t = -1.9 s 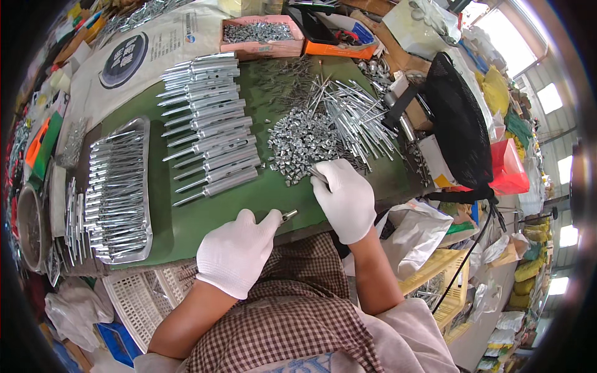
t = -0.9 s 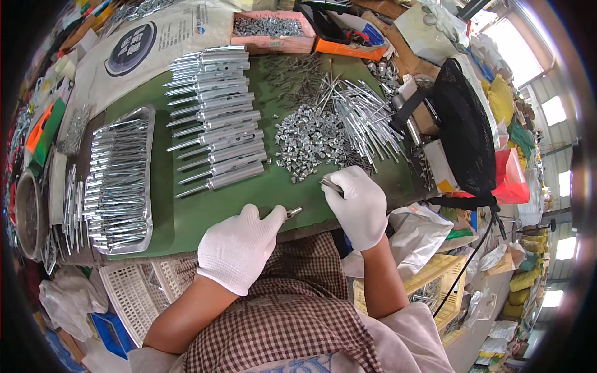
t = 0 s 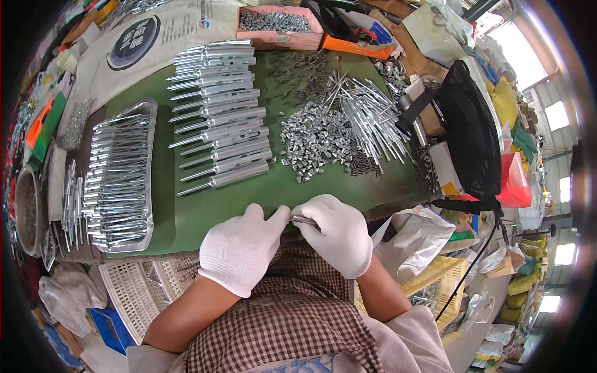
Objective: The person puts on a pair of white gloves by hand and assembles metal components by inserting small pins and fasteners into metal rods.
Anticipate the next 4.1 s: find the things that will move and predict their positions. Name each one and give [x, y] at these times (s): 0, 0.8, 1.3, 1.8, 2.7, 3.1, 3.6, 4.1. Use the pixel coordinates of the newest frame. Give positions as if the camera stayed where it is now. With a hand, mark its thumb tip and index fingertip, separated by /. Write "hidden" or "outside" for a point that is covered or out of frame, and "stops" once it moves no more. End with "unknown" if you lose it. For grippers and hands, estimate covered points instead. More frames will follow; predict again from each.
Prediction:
small metal hand tool: [306, 221] [318, 210] [332, 199] [340, 197] [325, 208] [321, 202] [318, 205] [311, 140]
silver tube with protruding rod: [281, 222] [284, 216] [282, 221] [268, 224] hidden hidden hidden hidden
silver tube with protruding rod: hidden hidden hidden hidden [236, 195] [281, 213] [276, 217] [284, 215]
left hand: [274, 230]/[281, 213] [272, 232]/[285, 209] [264, 235]/[280, 211] [265, 236]/[257, 232] [236, 203]/[233, 187] [274, 228]/[278, 203] [263, 226]/[275, 210] [270, 223]/[275, 216]
right hand: [301, 220]/[300, 216] [302, 216]/[306, 204] [338, 177]/[321, 214] [336, 190]/[335, 211] [313, 210]/[296, 195] [310, 203]/[290, 199] [301, 209]/[300, 212] [312, 144]/[316, 144]

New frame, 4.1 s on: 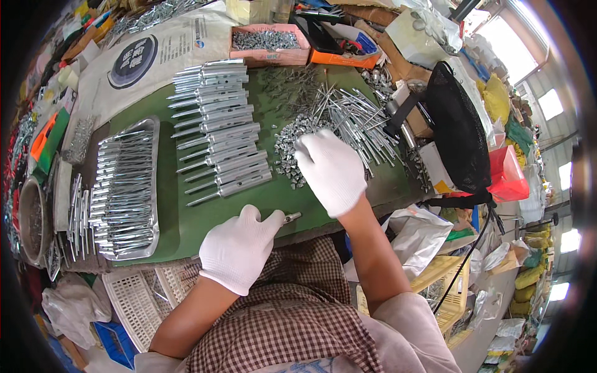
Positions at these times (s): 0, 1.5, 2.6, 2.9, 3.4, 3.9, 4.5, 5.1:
small metal hand tool: [303, 149] [313, 222] [333, 193] [306, 221] [327, 202] [323, 203] [335, 195] [305, 203]
silver tube with protruding rod: [282, 221] [282, 226] [280, 226] [271, 229] [256, 233] [205, 262] hidden hidden
left hand: [268, 229]/[273, 222] [268, 237]/[273, 224] [262, 240]/[279, 217] [261, 243]/[275, 221] [284, 225]/[279, 220] [207, 273]/[197, 258] [243, 198]/[242, 182] [265, 234]/[267, 208]
right hand: [304, 153]/[308, 153] [301, 222]/[300, 215] [347, 170]/[327, 210] [313, 192]/[304, 231] [338, 176]/[323, 211] [303, 207]/[302, 208] [325, 195]/[309, 186] [294, 207]/[281, 205]

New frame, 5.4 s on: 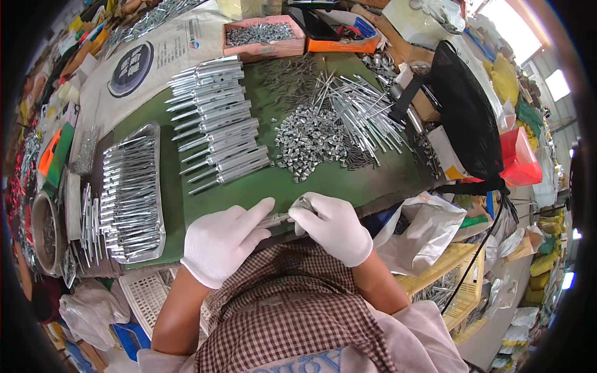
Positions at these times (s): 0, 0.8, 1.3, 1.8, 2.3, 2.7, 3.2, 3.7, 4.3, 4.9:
small metal hand tool: [306, 203] [320, 159] [328, 133] [322, 185] [320, 197] [352, 157] [331, 205] [316, 219] [342, 182] [344, 186]
silver tube with protruding rod: [269, 222] [283, 215] [282, 214] [286, 209] [296, 202] [296, 215] [290, 218] [290, 222] [293, 218] [270, 237]
left hand: [262, 234]/[263, 208] [269, 223]/[275, 214] [269, 224]/[276, 213] [288, 211]/[296, 201] [294, 203]/[299, 195] [281, 223]/[288, 214] [280, 228]/[286, 219] [283, 231]/[290, 215] [280, 231]/[291, 211] [294, 223]/[290, 220]
right hand: [291, 211]/[294, 218] [305, 127]/[309, 123] [316, 140]/[318, 135] [308, 184]/[314, 184] [319, 199]/[317, 189] [337, 162]/[343, 160] [319, 206]/[320, 200] [309, 220]/[311, 217] [355, 159]/[329, 193] [349, 185]/[338, 219]

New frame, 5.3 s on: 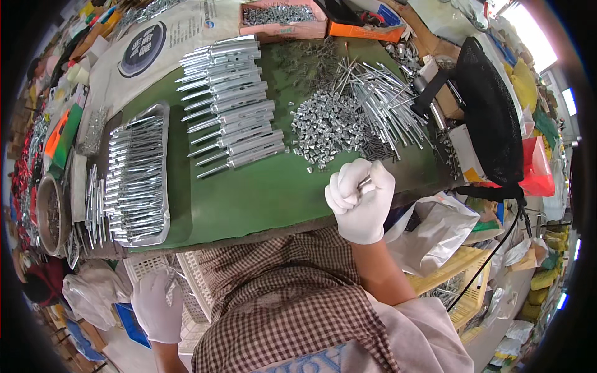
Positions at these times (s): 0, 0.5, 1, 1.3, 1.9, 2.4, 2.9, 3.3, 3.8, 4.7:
small metal hand tool: [365, 183] [357, 179] [330, 188] [330, 194] [336, 194] [339, 172] [347, 186] [356, 145] [341, 195] [326, 208]
silver tube with protruding rod: hidden hidden [289, 203] [290, 207] [296, 204] [300, 202] [300, 201] [302, 203] [303, 203] [299, 208]
left hand: [178, 286]/[172, 272] [261, 163]/[256, 154] [282, 217]/[286, 189] [280, 217]/[291, 196] [281, 213]/[291, 198] [284, 215]/[289, 202] [285, 214]/[289, 201] stops
right hand: [376, 161]/[354, 196] [341, 186]/[324, 172] [319, 191]/[301, 190] [312, 202]/[314, 203] [324, 199]/[323, 191] [331, 179]/[337, 171] [329, 185]/[334, 179] [346, 151]/[353, 139] [329, 195]/[330, 189] [321, 207]/[318, 201]

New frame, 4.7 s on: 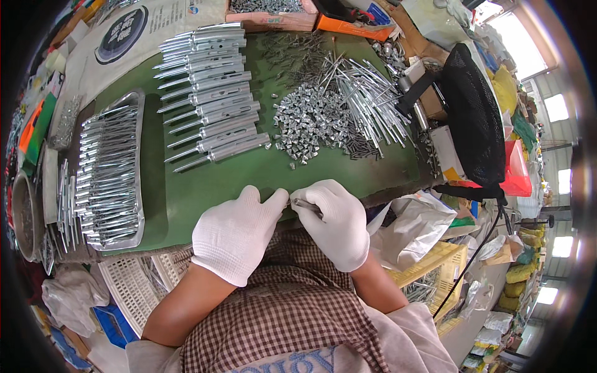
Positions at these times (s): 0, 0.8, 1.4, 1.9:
small metal hand tool: [307, 205] [337, 171] [339, 178] [341, 185]
silver tube with protruding rod: [279, 206] [280, 203] [245, 224] hidden
left hand: [267, 216]/[272, 202] [264, 219]/[279, 194] [273, 210]/[271, 208] [181, 263]/[176, 241]
right hand: [302, 204]/[299, 198] [352, 145]/[327, 189] [357, 163]/[328, 208] [348, 159]/[327, 194]

